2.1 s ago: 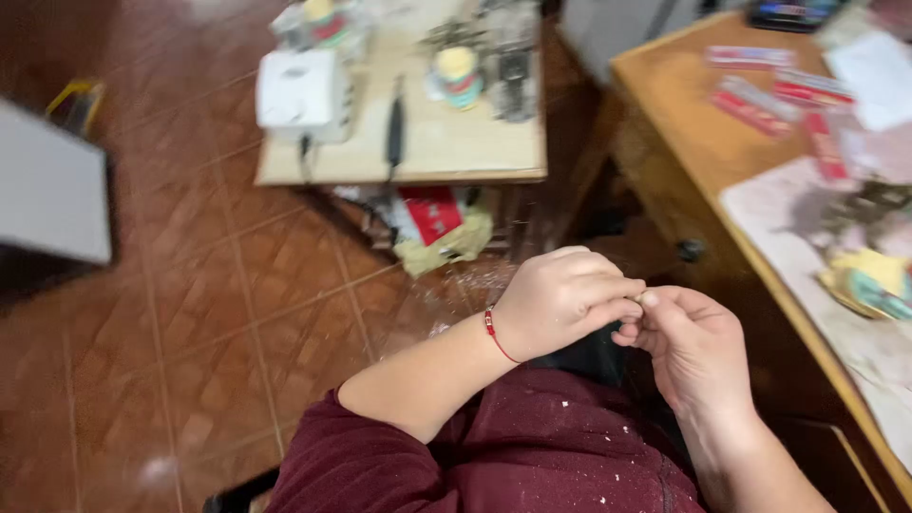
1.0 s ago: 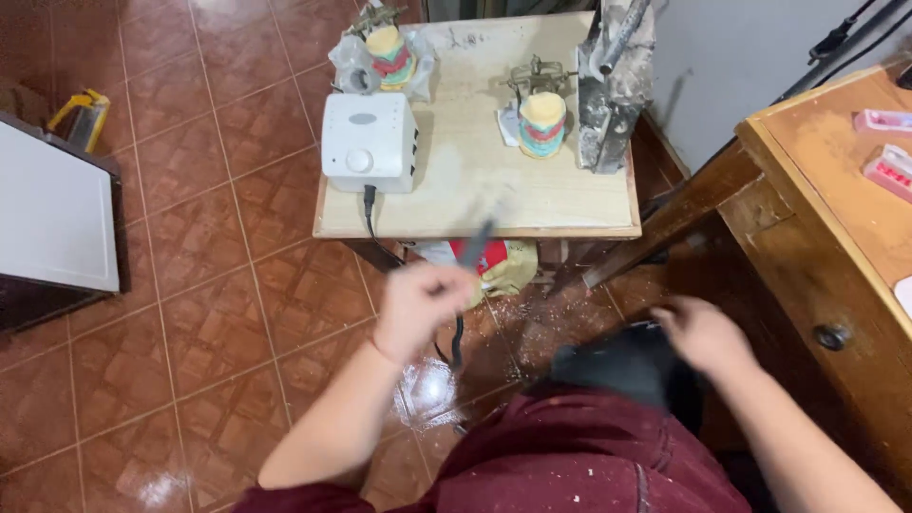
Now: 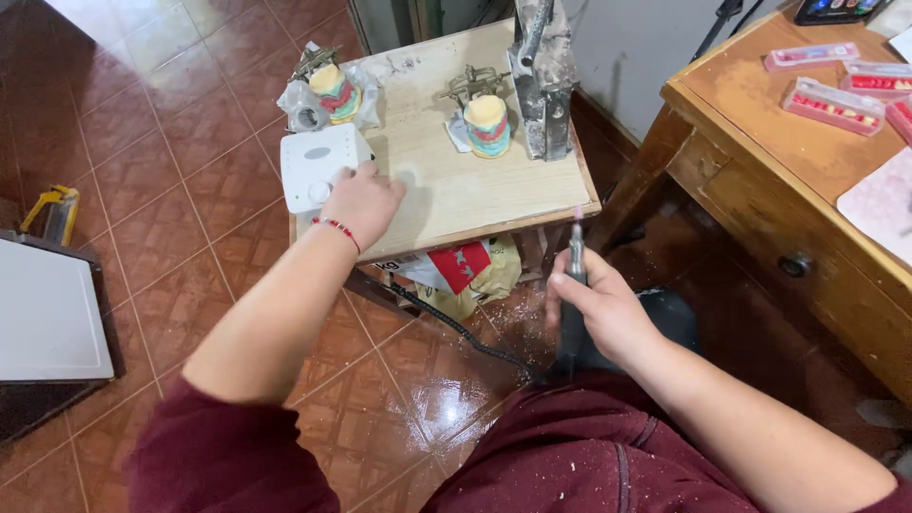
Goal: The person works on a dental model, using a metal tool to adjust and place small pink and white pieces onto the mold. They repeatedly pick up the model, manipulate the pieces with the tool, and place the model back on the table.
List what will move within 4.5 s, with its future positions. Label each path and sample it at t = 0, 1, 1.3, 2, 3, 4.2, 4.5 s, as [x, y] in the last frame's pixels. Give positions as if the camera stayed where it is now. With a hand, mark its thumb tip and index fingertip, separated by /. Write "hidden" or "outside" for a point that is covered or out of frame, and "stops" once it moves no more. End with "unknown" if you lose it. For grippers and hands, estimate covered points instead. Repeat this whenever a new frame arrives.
dark rotary handpiece with pink bur: [576, 265] [544, 326] [545, 328] [552, 329] stops
left hand: [388, 199]/[391, 202] [507, 320]/[500, 312] [510, 320]/[503, 314] [513, 318]/[508, 315] [519, 319]/[512, 316] [524, 324]/[517, 318] [524, 322]/[519, 318]
right hand: [552, 273]/[545, 270] [502, 332]/[521, 337] [507, 333]/[524, 341] [513, 331]/[530, 340] stops

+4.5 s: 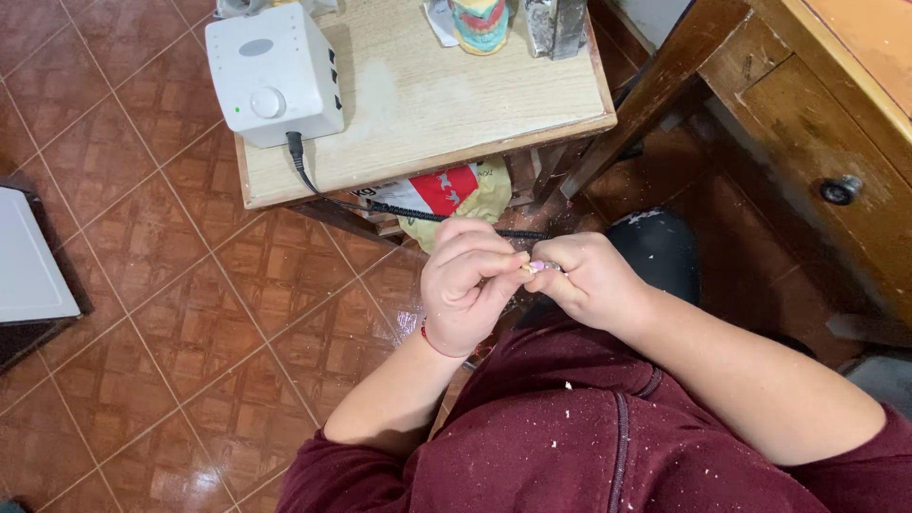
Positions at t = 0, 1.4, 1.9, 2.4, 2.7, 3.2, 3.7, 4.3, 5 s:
dark rotary handpiece with pink bur: [554, 266] [557, 263] [556, 264] [557, 263] [556, 263] [559, 262] [558, 265] [559, 264] [582, 250]
left hand: [534, 267]/[527, 261] [532, 269]/[531, 259] [530, 271]/[531, 259] [532, 268]/[530, 259] [532, 267]/[528, 259] [534, 264]/[534, 254] [537, 262]/[535, 255] [536, 260]/[534, 255] [533, 255]/[535, 241]
right hand: [522, 273]/[541, 280] [526, 270]/[547, 270] [529, 273]/[551, 269] [529, 270]/[548, 266] [530, 267]/[552, 268] [531, 265]/[546, 272] [528, 269]/[539, 275] [528, 265]/[549, 271] [535, 259]/[536, 265]

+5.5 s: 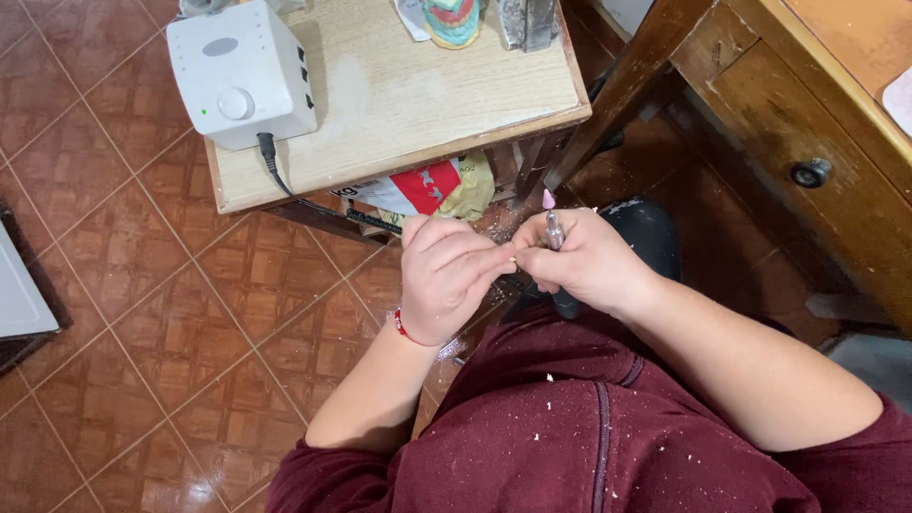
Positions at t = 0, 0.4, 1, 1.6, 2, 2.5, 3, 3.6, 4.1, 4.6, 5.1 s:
dark rotary handpiece with pink bur: [557, 248] [565, 224] [558, 228] [554, 152] [562, 156] [362, 85] hidden hidden hidden hidden hidden
small white artificial tooth: [512, 261] [486, 268] [508, 269] [529, 269] [550, 245] hidden hidden hidden hidden hidden hidden
left hand: [514, 257]/[513, 246] [499, 277]/[491, 265] [358, 129]/[346, 118] [530, 263]/[529, 248] [549, 246]/[549, 241] [388, 125]/[382, 121] [809, 172]/[821, 163] outside outside outside outside
right hand: [518, 260]/[521, 270] [537, 229]/[526, 225] [538, 255]/[550, 214] [495, 153]/[518, 117] [527, 164]/[553, 69] [560, 311]/[552, 306] [814, 424]/[800, 421] outside outside outside outside

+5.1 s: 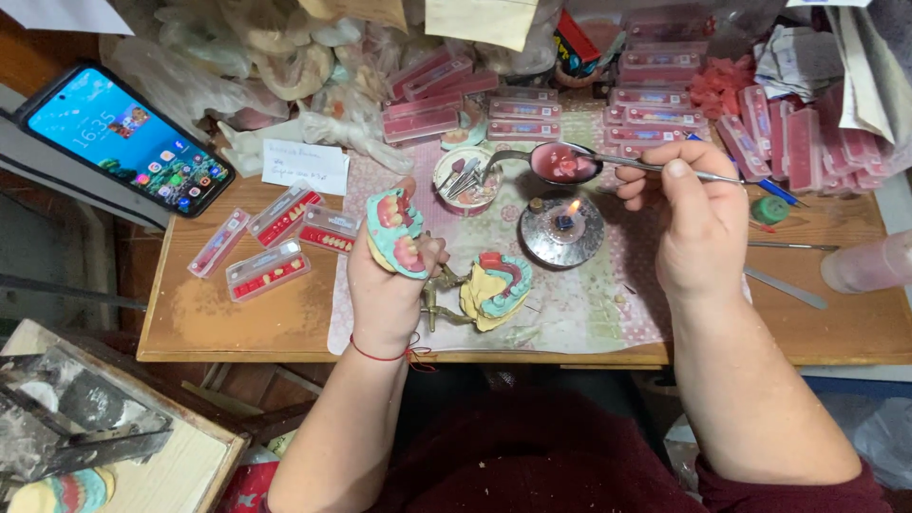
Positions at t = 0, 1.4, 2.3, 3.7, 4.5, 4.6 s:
teal and yellow dental model on hinged brass articulator: [443, 264] [432, 258] [414, 258] [413, 254] stops
slim metal wax spatula: [663, 170] [664, 215] [592, 292] [587, 294] [661, 237] [659, 237]
left hand: [436, 240]/[409, 187] [420, 234]/[396, 188] [397, 226]/[392, 235] [388, 228]/[358, 185] [390, 230]/[364, 193] [387, 230]/[364, 191]
right hand: [671, 161]/[653, 159] [687, 216]/[663, 210] [598, 306]/[580, 292] [597, 310]/[569, 296] [686, 232]/[644, 229] [691, 236]/[647, 230]

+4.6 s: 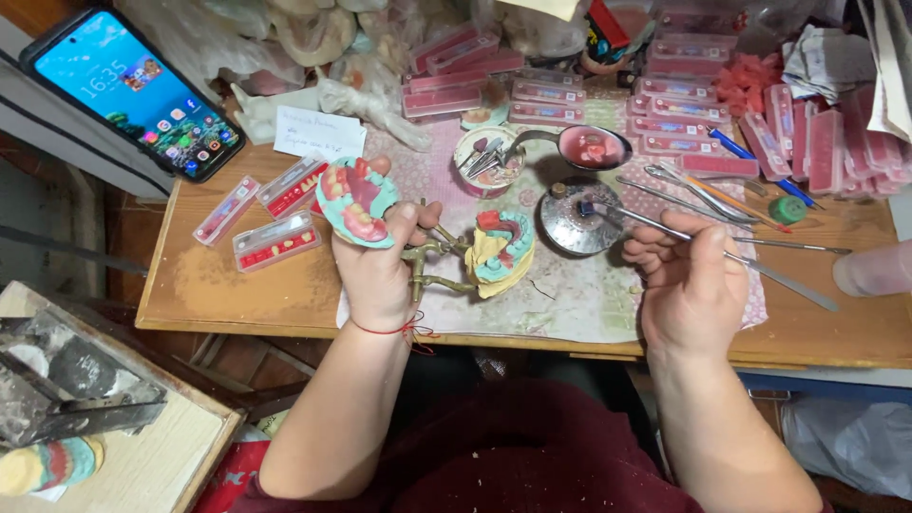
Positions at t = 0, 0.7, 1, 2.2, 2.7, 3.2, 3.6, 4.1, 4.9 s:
small white artificial tooth: hidden hidden hidden hidden hidden hidden hidden [639, 288] [519, 289]
teal and yellow dental model on hinged brass articulator: [426, 231] [430, 233] [428, 232] [429, 233] [429, 233] [433, 235] [440, 241] [447, 256] [443, 262]
slim metal wax spatula: [673, 232] [586, 300] [601, 301] [600, 298] [707, 191] [712, 208] [720, 221] [667, 253] [667, 253]
left hand: [408, 205]/[385, 165] [413, 204]/[388, 167] [410, 204]/[382, 163] [412, 205]/[384, 164] [416, 206]/[394, 171] [416, 206]/[394, 171] [432, 211]/[405, 169] [445, 226]/[432, 182] [455, 233]/[439, 183]
right hand: [718, 228]/[670, 222] [625, 326]/[589, 301] [652, 332]/[607, 302] [635, 307]/[600, 294] [769, 193]/[718, 185] [729, 206]/[703, 200] [731, 285]/[719, 213] [649, 294]/[643, 283] [527, 302]/[526, 289]

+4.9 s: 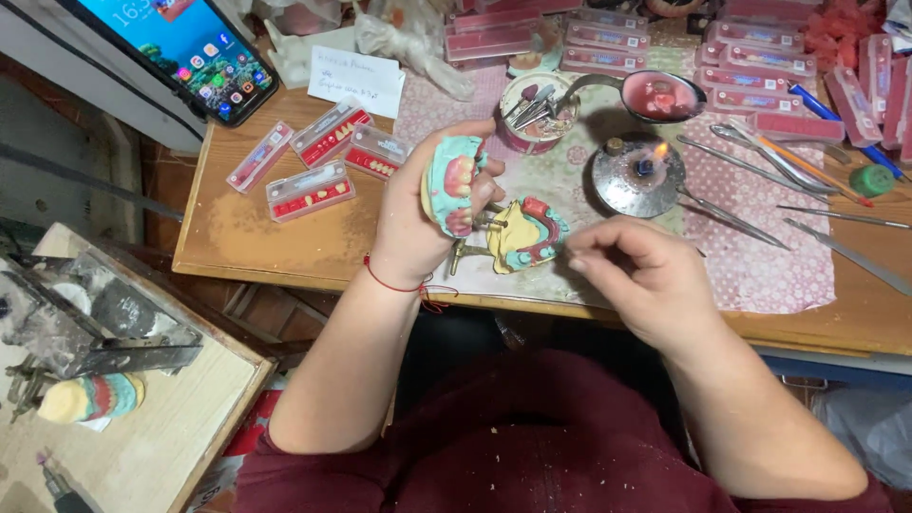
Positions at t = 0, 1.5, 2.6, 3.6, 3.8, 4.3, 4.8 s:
small white artificial tooth: [564, 251] [528, 254] [526, 254] hidden hidden hidden hidden
teal and yellow dental model on hinged brass articulator: [487, 217] [488, 212] [487, 211] [554, 262] [559, 267] [565, 267] [567, 263]
left hand: [502, 186]/[488, 128] [497, 182]/[486, 127] [499, 180]/[489, 129] [522, 208]/[531, 205] [533, 206]/[527, 212] [538, 203]/[530, 211] [518, 216]/[564, 195]
right hand: [572, 264]/[572, 251] [530, 261]/[532, 245] [525, 258]/[530, 243] [539, 355]/[602, 180] [546, 349]/[588, 190] [557, 341]/[580, 197] [559, 335]/[581, 195]

